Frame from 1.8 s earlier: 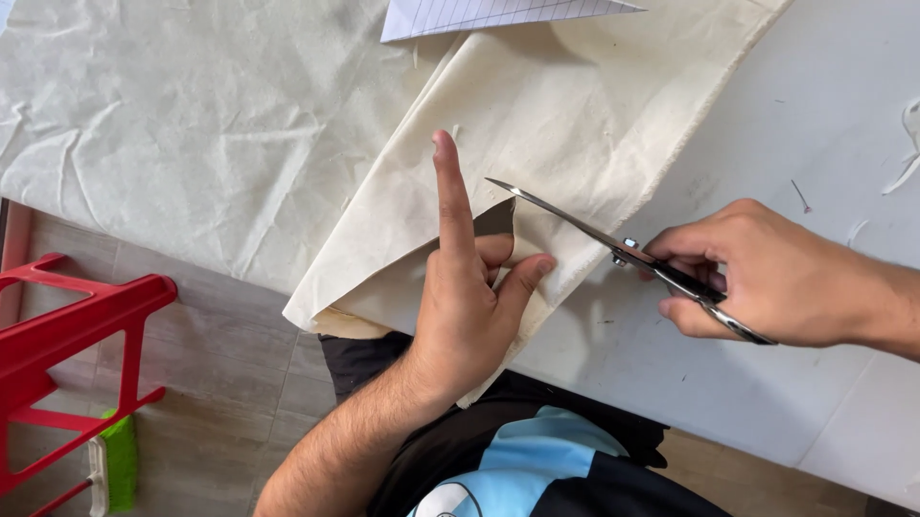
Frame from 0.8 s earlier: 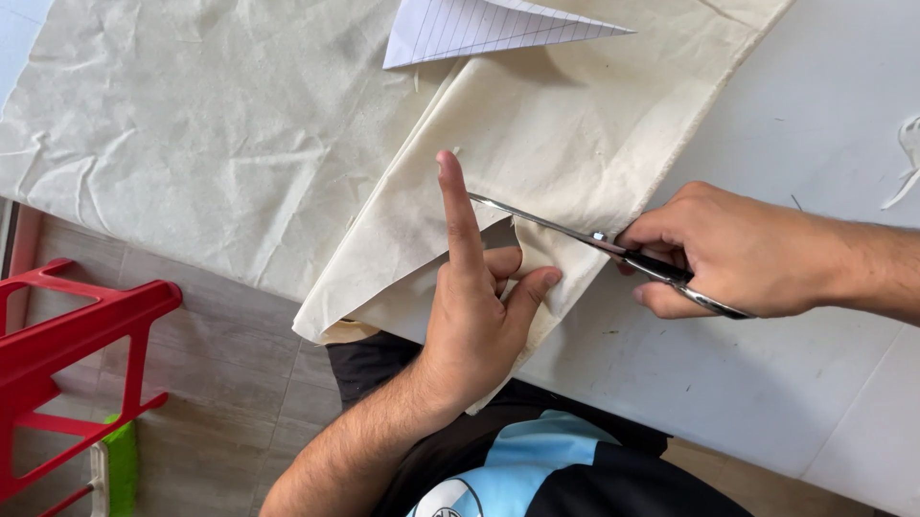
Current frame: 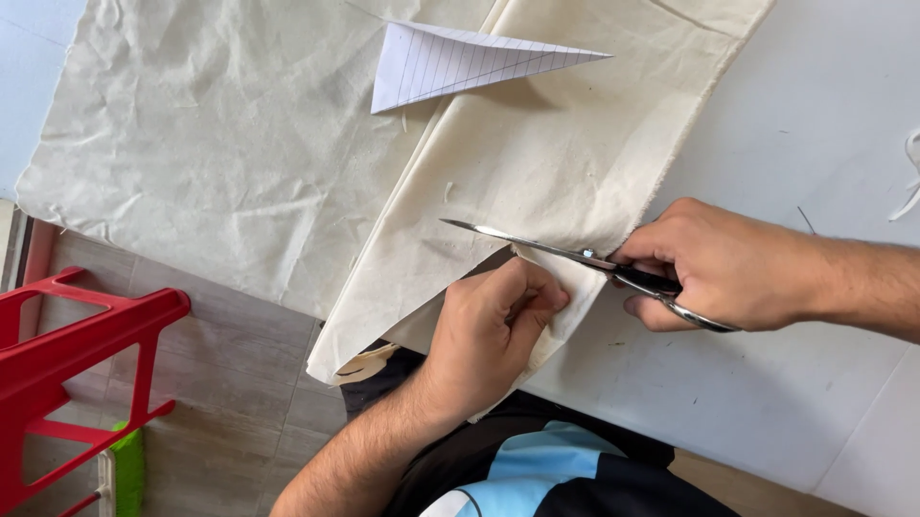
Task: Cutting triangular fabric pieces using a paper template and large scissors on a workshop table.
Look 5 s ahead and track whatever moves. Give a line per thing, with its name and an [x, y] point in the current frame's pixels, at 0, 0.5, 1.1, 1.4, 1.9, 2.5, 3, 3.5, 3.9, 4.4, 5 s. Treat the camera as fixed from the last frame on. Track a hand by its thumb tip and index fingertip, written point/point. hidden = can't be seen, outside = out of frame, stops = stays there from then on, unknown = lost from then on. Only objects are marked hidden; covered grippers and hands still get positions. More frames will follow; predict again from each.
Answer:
large metal scissors with black handles: [586, 258] [613, 259] [597, 246] [603, 255] [703, 283] [845, 286] [880, 305] stops
folded cream fabric wedge: [558, 309] [570, 299] [578, 301] [585, 296] [585, 311] [676, 287] [748, 329] [725, 340] [691, 293] [682, 307] [640, 312]
narrow frayed cream fabric triangle: hidden hidden hidden hidden hidden hidden hidden hidden [824, 387] outside outside
left hand: [538, 296]/[547, 305] [539, 288]/[543, 294] [541, 297]/[561, 302] [545, 292]/[559, 300] [537, 304]/[555, 316] [679, 258]/[595, 140] [747, 304]/[694, 200] [744, 338]/[687, 236] [684, 315]/[637, 231] [672, 298]/[621, 209] [620, 326]/[519, 236]
right hand: [634, 310]/[675, 294] [662, 314]/[691, 301] [650, 296]/[666, 290] [661, 292]/[679, 290] [760, 339]/[735, 312] [839, 371]/[887, 318] [758, 351]/[819, 343] [729, 323]/[754, 341] [799, 330]/[821, 337] [913, 303]/outside [717, 373]/[728, 353]

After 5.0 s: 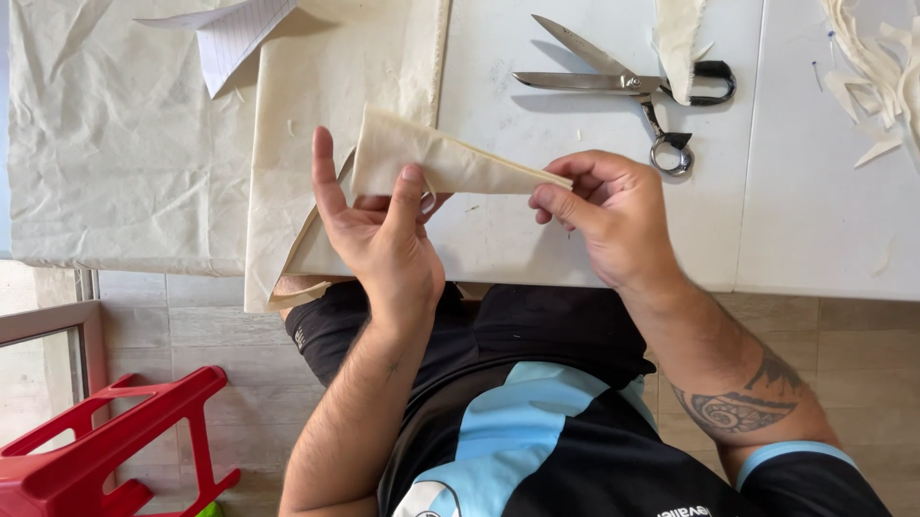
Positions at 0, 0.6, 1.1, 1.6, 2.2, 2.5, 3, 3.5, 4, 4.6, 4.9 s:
folded cream fabric wedge: [438, 161] [528, 187] [500, 159] [465, 130] [470, 162] [474, 167] [466, 190] [473, 206] [477, 225] [484, 217] [500, 226]
left hand: [410, 169]/[320, 135] [464, 230]/[446, 171] [505, 116]/[504, 138] [447, 84]/[452, 99] [455, 113]/[456, 130] [449, 120]/[454, 138] [433, 128]/[452, 147] [430, 152]/[468, 158] [439, 198]/[475, 202] [447, 152]/[483, 157] [461, 141]/[496, 146]
right hand: [535, 194]/[543, 176] [563, 170]/[567, 169] [543, 179]/[550, 148] [546, 251]/[554, 258] [566, 195]/[555, 196] [552, 229]/[555, 168] [511, 244]/[512, 281] [510, 262]/[510, 293] [513, 261]/[509, 286] [527, 258]/[527, 216] [516, 233]/[512, 211]

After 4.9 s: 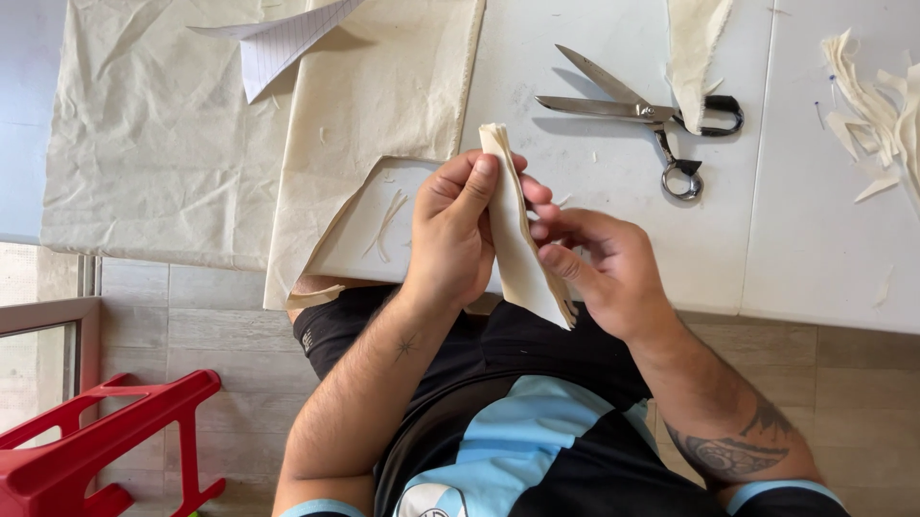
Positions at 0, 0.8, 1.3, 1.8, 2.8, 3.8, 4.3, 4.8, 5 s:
folded cream fabric wedge: [517, 237] [495, 234] [482, 236] [496, 249] [399, 213] [444, 252] [492, 275] [455, 256] [438, 259]
cream fabric triangle: hidden [557, 193] [543, 230] [554, 252] [517, 186] [516, 162] stops
cream fabric triangle: hidden hidden hidden hidden hidden hidden hidden [539, 240] [591, 177]
left hand: [486, 154]/[518, 161] [497, 167]/[490, 123] [513, 171]/[511, 180] [540, 200]/[533, 215] [404, 140]/[416, 147] [457, 228]/[451, 187] [495, 222]/[527, 201] [496, 205]/[500, 192] [473, 192]/[484, 185]
right hand: [533, 244]/[529, 224] [560, 199]/[570, 213] [570, 198]/[567, 207] [575, 159]/[572, 172] [543, 236]/[547, 220] [494, 272]/[482, 257] [512, 252]/[512, 242] [567, 192]/[565, 208] [612, 139]/[611, 143]

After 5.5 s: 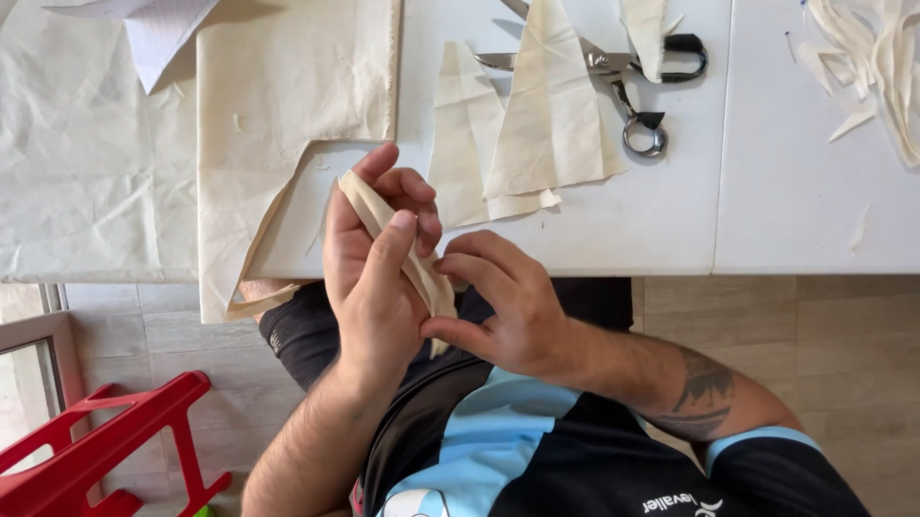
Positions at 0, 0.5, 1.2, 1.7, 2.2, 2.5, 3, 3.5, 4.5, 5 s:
large metal scissors with black handles: [599, 62] [599, 62] [599, 62] [599, 62] [599, 62] [599, 62] [599, 62] [611, 59] [805, 0] [574, 270]
folded cream fabric wedge: [407, 258] [448, 259] [487, 232] [493, 227] [501, 238] [495, 241] [469, 249] [455, 253] [493, 226] [492, 248]
left hand: [399, 215]/[390, 157] [426, 268]/[405, 174] [483, 282]/[464, 217] [480, 278]/[462, 211] [456, 251]/[475, 222] [480, 244]/[490, 212] [461, 231]/[447, 252] [445, 221]/[402, 268] [487, 166]/[443, 210] [489, 221]/[482, 250]
right hand: [426, 331]/[442, 268] [456, 268]/[453, 268] [496, 243]/[486, 236] [494, 245]/[508, 247] [533, 203]/[534, 199] [523, 201]/[522, 208] [590, 155]/[600, 149] [661, 131]/[669, 42] [866, 90]/[735, 63] [569, 330]/[563, 284]

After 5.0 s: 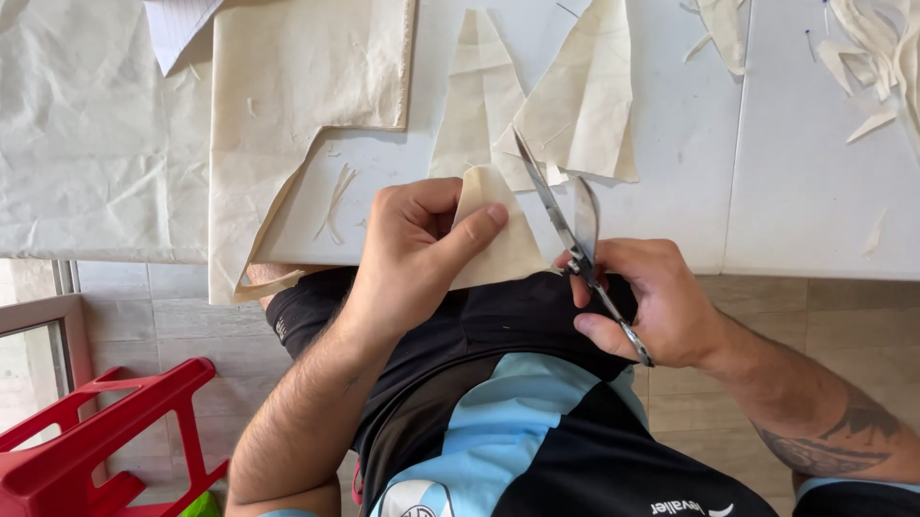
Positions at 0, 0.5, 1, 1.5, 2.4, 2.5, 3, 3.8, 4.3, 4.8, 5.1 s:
large metal scissors with black handles: [578, 261] [555, 282] [550, 268] [554, 274] [547, 274] [546, 274] [548, 269] [611, 143] [604, 137] [590, 163] [591, 168]
folded cream fabric wedge: [496, 237] [506, 244] [506, 241] [508, 242] [507, 254] [506, 254] [505, 256] [470, 305] [395, 221] [354, 170] [369, 146]
left hand: [493, 210]/[485, 239] [497, 201]/[492, 231] [498, 195]/[495, 224] [498, 196]/[497, 222] [496, 205]/[500, 229] [495, 207]/[500, 230] [500, 213]/[500, 236] [470, 321]/[477, 271] [322, 280]/[386, 202] [438, 216]/[339, 182] [433, 189]/[229, 178]
right hand: [570, 322]/[567, 276] [545, 327]/[558, 316] [540, 313]/[550, 302] [545, 310]/[556, 305] [539, 313]/[551, 308] [540, 312]/[551, 306] [542, 306]/[549, 299] [564, 232]/[565, 187] [532, 200]/[542, 163] [502, 204]/[531, 173] [513, 215]/[534, 177]

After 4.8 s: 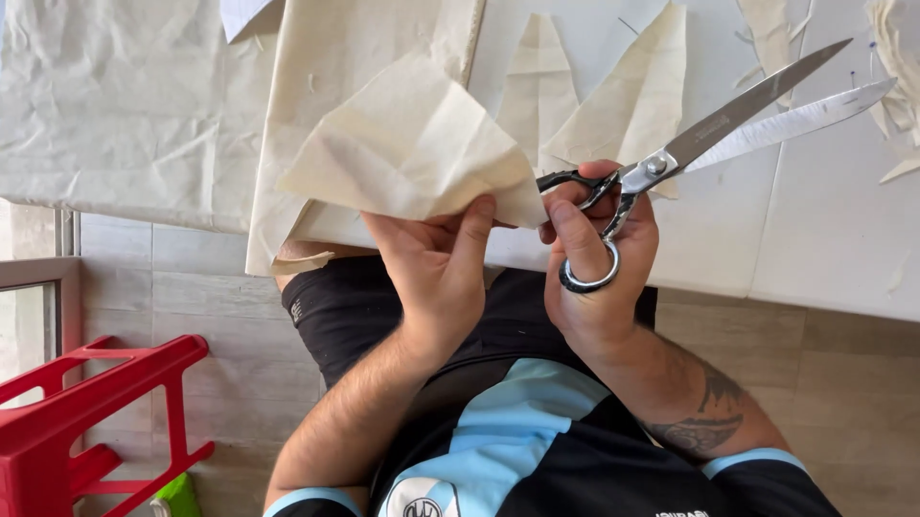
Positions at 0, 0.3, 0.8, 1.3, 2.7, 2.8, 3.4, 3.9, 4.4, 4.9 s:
large metal scissors with black handles: [657, 167] [655, 173] [632, 176] [601, 220] [533, 264] stops
folded cream fabric wedge: [417, 151] [442, 128] [491, 115] [425, 88] [415, 102] stops
left hand: [491, 206]/[400, 161] [495, 177]/[303, 141] [529, 199]/[461, 111] [510, 186]/[373, 80] [512, 194]/[359, 97] stops
right hand: [555, 202]/[586, 175] [569, 212]/[589, 178] [545, 224]/[568, 189] [547, 265]/[559, 239] [509, 309]/[510, 284] [508, 310]/[511, 284] [508, 306]/[511, 284] [514, 307]/[514, 289] [514, 307]/[516, 289] [520, 310]/[519, 297]

